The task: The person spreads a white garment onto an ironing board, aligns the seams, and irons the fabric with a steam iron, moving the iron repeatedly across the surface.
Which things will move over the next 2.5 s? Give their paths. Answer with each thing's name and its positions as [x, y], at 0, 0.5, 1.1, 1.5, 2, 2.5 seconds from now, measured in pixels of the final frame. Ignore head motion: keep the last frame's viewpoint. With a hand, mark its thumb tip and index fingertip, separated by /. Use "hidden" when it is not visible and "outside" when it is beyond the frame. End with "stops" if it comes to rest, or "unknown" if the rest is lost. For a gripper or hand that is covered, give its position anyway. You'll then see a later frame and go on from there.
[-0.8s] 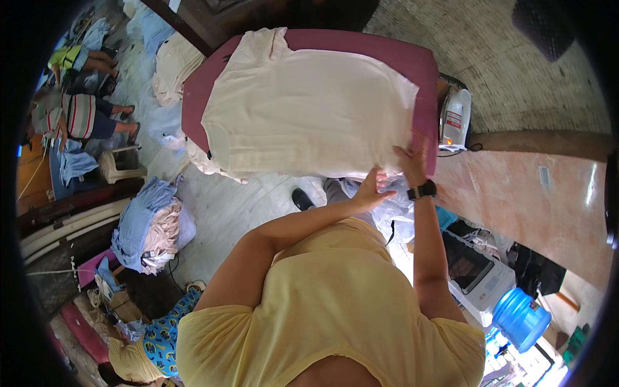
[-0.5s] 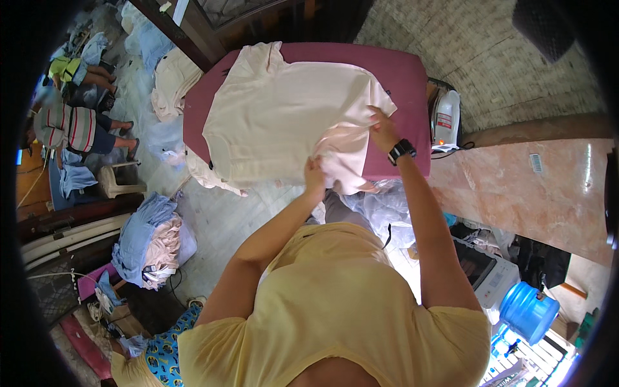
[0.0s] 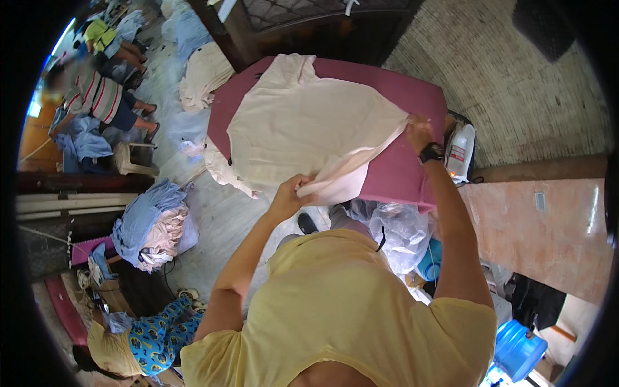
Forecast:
white t-shirt: [305, 131] [300, 170] [326, 161] [326, 148] [350, 143] [345, 149]
left hand: [304, 189]/[302, 186] [175, 241]/[173, 238] [151, 77]/[154, 78] [235, 82]/[231, 86] [371, 117]/[375, 110] [409, 122]/[408, 119]
right hand: [408, 124]/[405, 115] [515, 161]/[521, 151] [519, 114]/[523, 107] [416, 113]/[422, 111] [410, 116]/[421, 114] [390, 214]/[392, 209]

